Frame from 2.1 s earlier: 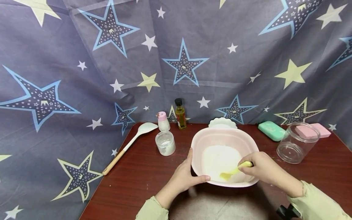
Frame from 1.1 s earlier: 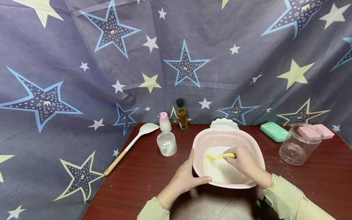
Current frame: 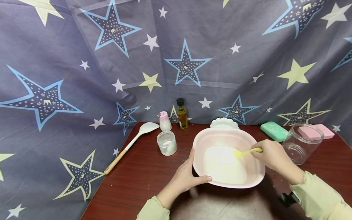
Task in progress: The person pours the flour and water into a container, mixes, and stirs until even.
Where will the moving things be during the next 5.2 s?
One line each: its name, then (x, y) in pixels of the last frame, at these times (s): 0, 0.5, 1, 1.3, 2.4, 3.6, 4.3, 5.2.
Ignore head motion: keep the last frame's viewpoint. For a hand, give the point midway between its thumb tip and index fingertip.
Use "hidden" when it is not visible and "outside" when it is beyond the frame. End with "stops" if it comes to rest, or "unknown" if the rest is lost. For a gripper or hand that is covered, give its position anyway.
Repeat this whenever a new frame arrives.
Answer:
yellow plastic spoon: (249, 152) (252, 165) (241, 171) (229, 168) (239, 147) (249, 169) (227, 168) (230, 150)
right hand: (247, 152) (251, 164) (239, 169) (228, 166) (238, 149) (247, 168) (226, 167) (227, 149)

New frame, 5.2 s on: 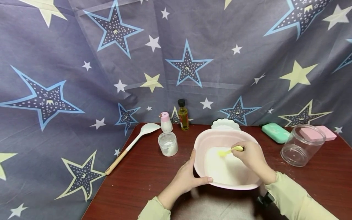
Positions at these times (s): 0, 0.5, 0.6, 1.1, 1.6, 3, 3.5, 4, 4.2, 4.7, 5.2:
yellow plastic spoon: (231, 151) (246, 153) (249, 153) (249, 168) (231, 169) (230, 171) (241, 157) (243, 162) (234, 168) (222, 163) (231, 149)
right hand: (229, 150) (244, 152) (247, 153) (246, 164) (229, 166) (229, 168) (238, 157) (239, 161) (233, 167) (220, 162) (229, 150)

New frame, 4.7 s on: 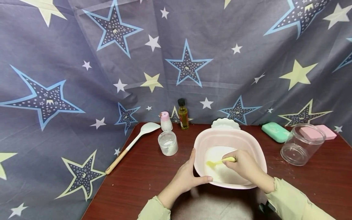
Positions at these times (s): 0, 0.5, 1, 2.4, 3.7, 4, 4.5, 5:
yellow plastic spoon: (222, 162) (231, 148) (248, 151) (225, 170) (244, 149) (250, 151) (251, 152) (255, 148)
right hand: (219, 161) (229, 149) (246, 153) (224, 168) (242, 149) (246, 151) (248, 152) (254, 148)

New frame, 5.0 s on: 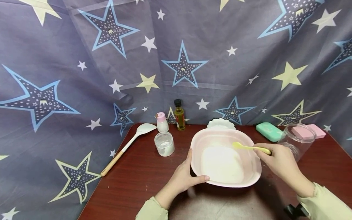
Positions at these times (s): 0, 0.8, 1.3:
yellow plastic spoon: (251, 148) (296, 172) (289, 184)
right hand: (250, 148) (297, 175) (288, 195)

